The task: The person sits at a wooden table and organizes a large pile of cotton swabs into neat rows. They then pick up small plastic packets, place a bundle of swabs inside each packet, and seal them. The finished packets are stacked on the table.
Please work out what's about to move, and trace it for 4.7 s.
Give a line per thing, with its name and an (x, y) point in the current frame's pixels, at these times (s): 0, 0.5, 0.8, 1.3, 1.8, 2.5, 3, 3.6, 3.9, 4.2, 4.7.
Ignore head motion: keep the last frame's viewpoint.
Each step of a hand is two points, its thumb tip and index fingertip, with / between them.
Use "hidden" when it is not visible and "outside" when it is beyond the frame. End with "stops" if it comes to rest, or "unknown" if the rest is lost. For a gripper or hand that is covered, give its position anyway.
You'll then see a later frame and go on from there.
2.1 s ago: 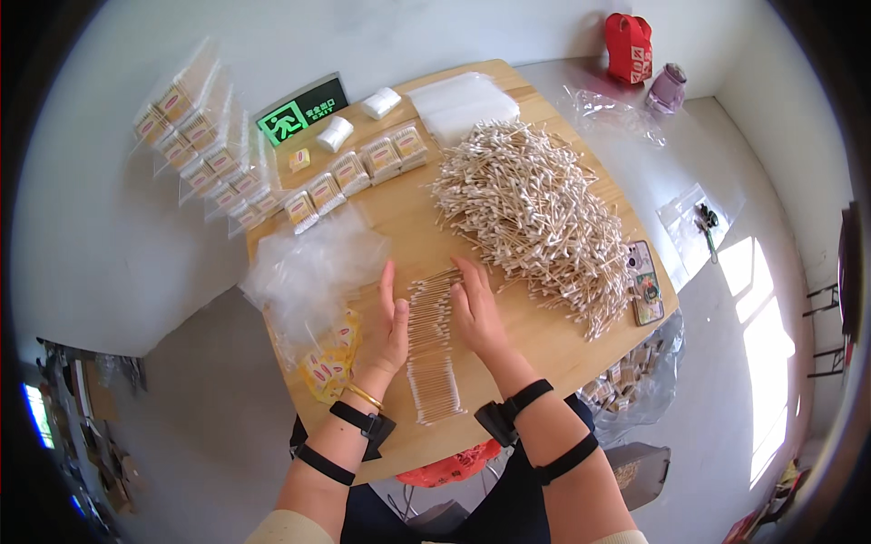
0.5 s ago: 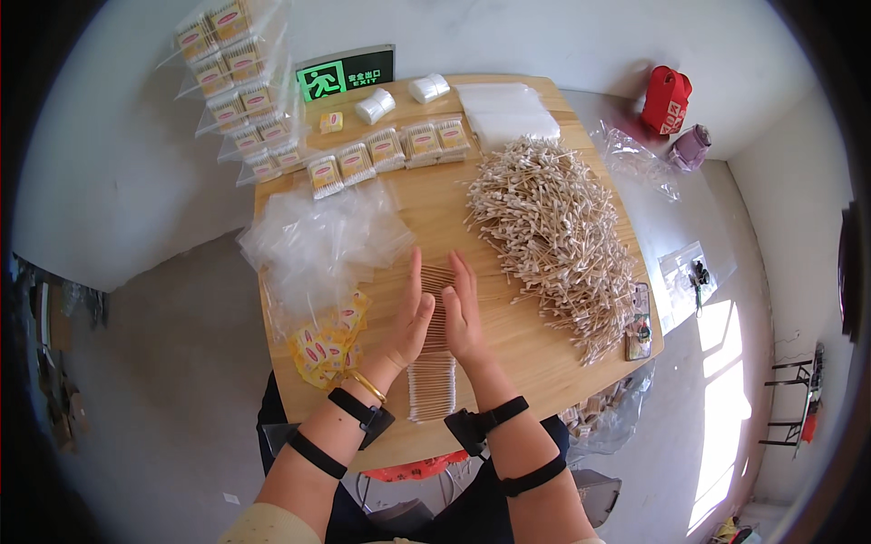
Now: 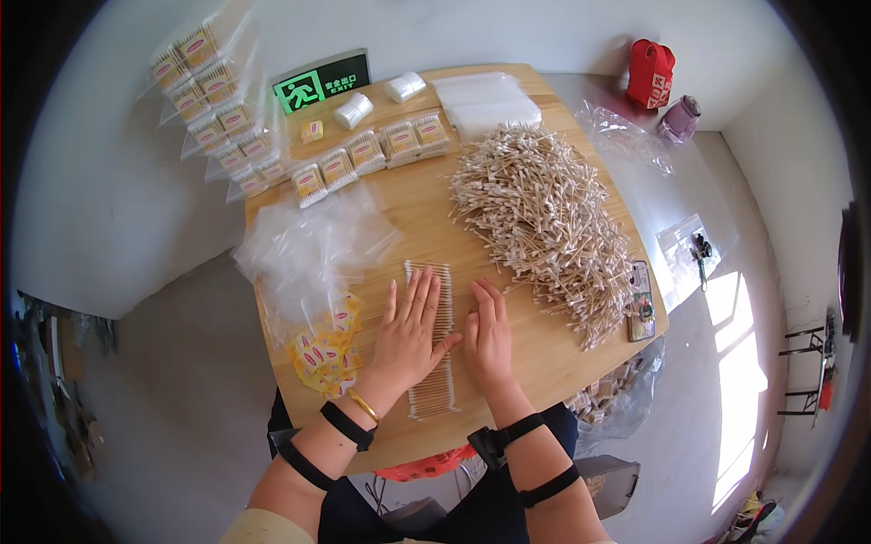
right hand: (475, 314)/(475, 287) (467, 313)/(471, 288) (463, 313)/(468, 288) (459, 312)/(466, 287) (463, 310)/(467, 287) (463, 310)/(467, 288) (444, 323)/(459, 277) (476, 392)/(483, 346) (457, 425)/(456, 391) (446, 431)/(432, 408) (444, 423)/(431, 404)

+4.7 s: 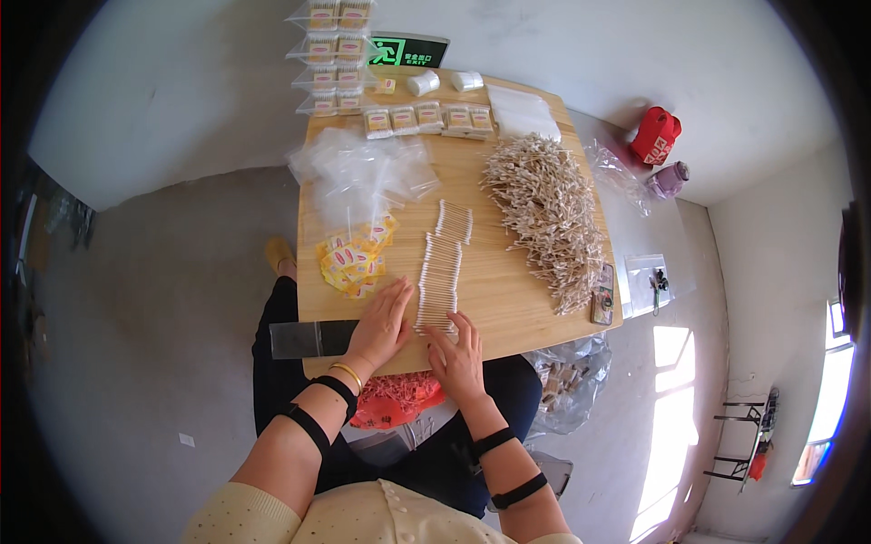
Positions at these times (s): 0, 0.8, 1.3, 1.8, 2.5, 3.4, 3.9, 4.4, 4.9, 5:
row of cotton swabs: (442, 268) (442, 268) (442, 267) (441, 265) (446, 250) stops
small bundle of cotton swabs: hidden hidden hidden hidden (433, 322) (432, 322) (421, 323) (423, 322) (423, 327) (413, 329)
left hand: (402, 322)/(410, 286) (405, 323)/(411, 287) (406, 323)/(412, 289) (406, 323)/(412, 289) (410, 326)/(420, 299) (423, 341)/(409, 295) (431, 349)/(406, 299) (426, 345)/(417, 302) (336, 285)/(324, 262) (323, 270)/(310, 256)
right hand: (434, 349)/(429, 327) (437, 331)/(433, 316) (440, 325)/(435, 309) (441, 319)/(435, 302) (448, 313)/(441, 304) (434, 346)/(453, 304) (412, 344)/(437, 304) unknown

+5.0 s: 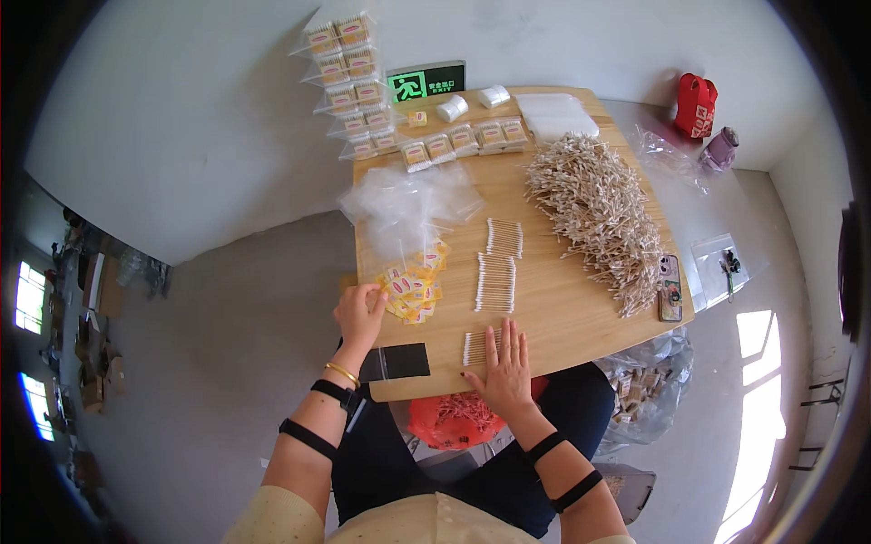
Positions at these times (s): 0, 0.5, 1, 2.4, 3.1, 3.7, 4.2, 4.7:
small bundle of cotton swabs: (480, 348) (433, 349) hidden hidden (402, 356) (397, 360) stops
yellow paper label: (393, 288) (398, 285) (428, 341) hidden hidden (385, 360) (380, 363) (388, 364)
left hand: (390, 300)/(377, 289) (394, 294)/(387, 294) (425, 340)/(420, 332) (389, 363)/(378, 362) (390, 366)/(380, 368) (389, 369)/(364, 346) (393, 368)/(374, 348) (366, 347)/(369, 367)
right hand: (464, 373)/(491, 328) (417, 374)/(443, 328) unknown

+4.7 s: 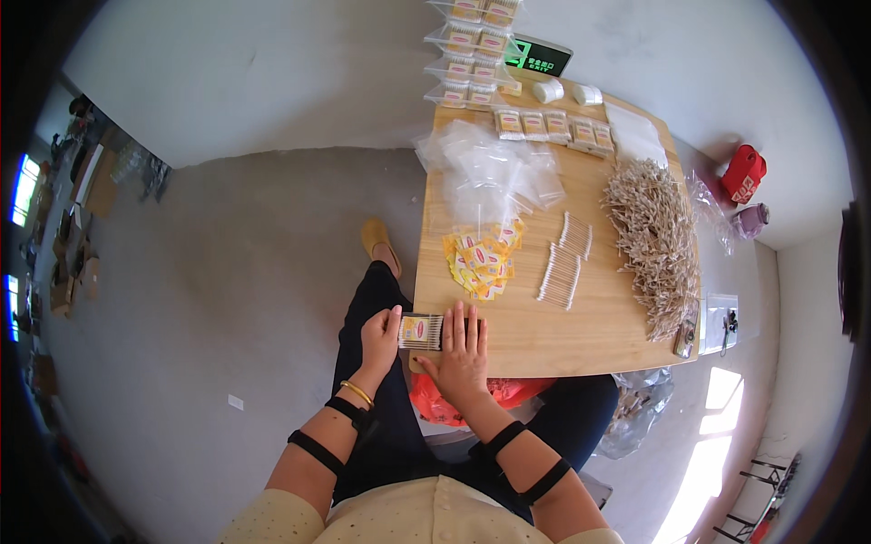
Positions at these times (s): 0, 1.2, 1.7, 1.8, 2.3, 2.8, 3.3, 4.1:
left hand: (399, 306)/(394, 328) (530, 323)/(537, 296) stops
right hand: (416, 358)/(451, 311) (525, 334)/(545, 303) (536, 327)/(548, 300) (538, 321)/(548, 295) (541, 313)/(548, 290) (547, 306)/(552, 285) (554, 296)/(557, 282) (555, 297)/(555, 286)

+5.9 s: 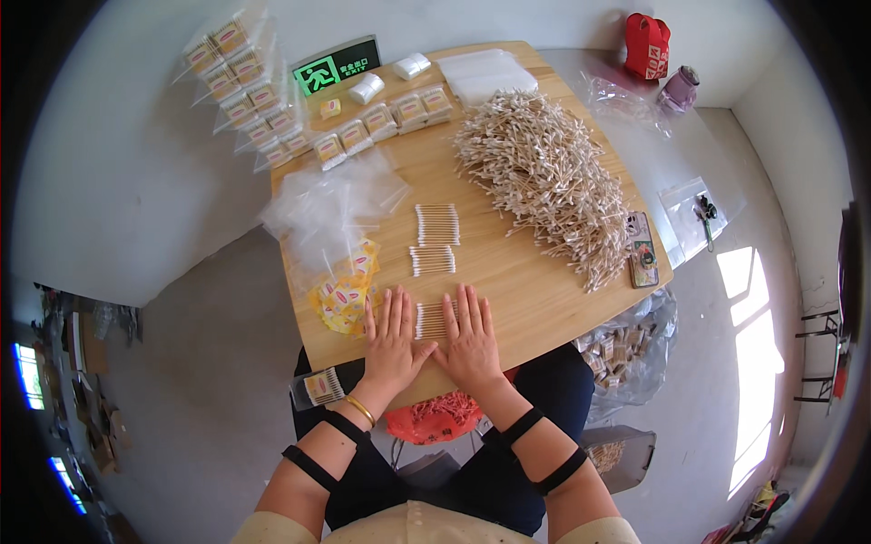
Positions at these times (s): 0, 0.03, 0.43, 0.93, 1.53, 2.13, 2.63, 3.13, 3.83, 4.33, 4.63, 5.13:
small bundle of cotton swabs: (431, 321) (431, 322) (424, 322) (384, 363) (350, 379) (344, 380) (336, 383) (333, 383) (320, 386) stops
left hand: (438, 343)/(405, 295) (438, 343)/(405, 295) (438, 342)/(403, 294) (311, 377)/(290, 359) (314, 356)/(330, 373) (315, 355)/(331, 369) (310, 357)/(323, 373) (311, 365)/(322, 382) (278, 364)/(290, 368) (417, 313)/(407, 290) (438, 300)/(426, 268) (437, 300)/(426, 270)
right hand: (427, 344)/(448, 295) (426, 344)/(446, 295) (422, 340)/(440, 295) (388, 379)/(395, 330) (361, 398)/(362, 349) (355, 395)/(355, 350) (347, 402)/(356, 352) (353, 403)/(365, 350) (407, 357)/(405, 323) (440, 307)/(447, 267) stops

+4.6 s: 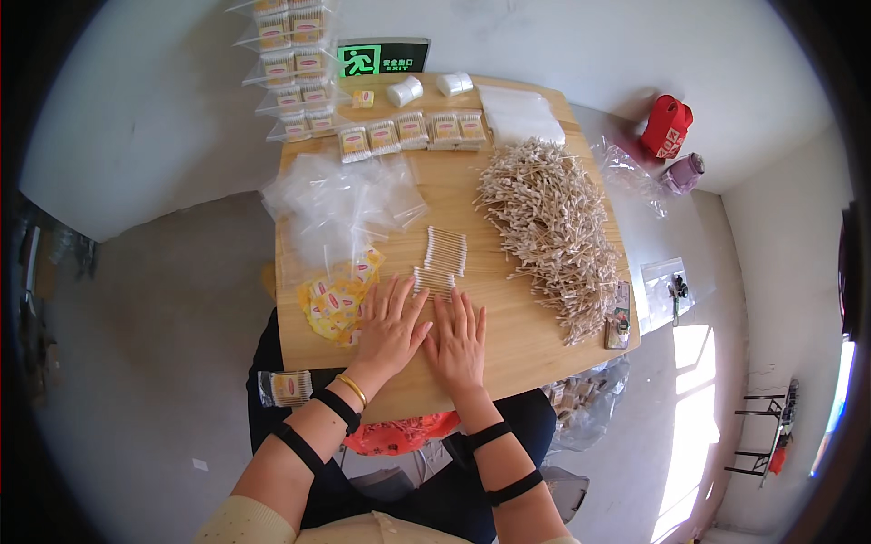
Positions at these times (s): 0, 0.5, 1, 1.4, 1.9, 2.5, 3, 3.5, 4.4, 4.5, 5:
row of cotton swabs: (441, 264) (441, 264) (443, 261) (443, 260) (445, 257) (446, 248) stops
small bundle of cotton swabs: hidden hidden hidden hidden hidden (428, 286) (434, 289) (436, 304) (423, 321) stops
left hand: (427, 323)/(424, 289) (427, 324)/(423, 291) (427, 327)/(421, 298) (426, 329)/(421, 301) (426, 328)/(421, 298) (425, 328)/(417, 295) (440, 319)/(429, 272) (437, 334)/(427, 285) (431, 350)/(410, 299) (432, 349)/(411, 299) (353, 363)/(331, 312)
right hand: (425, 332)/(440, 296) (429, 327)/(440, 293) (427, 316)/(434, 283) (425, 309)/(434, 278) (426, 301)/(438, 271) (444, 284)/(444, 266) (449, 283)/(441, 273) (468, 317)/(470, 292) (412, 340)/(437, 299) (411, 339)/(435, 298) (408, 342)/(429, 299)

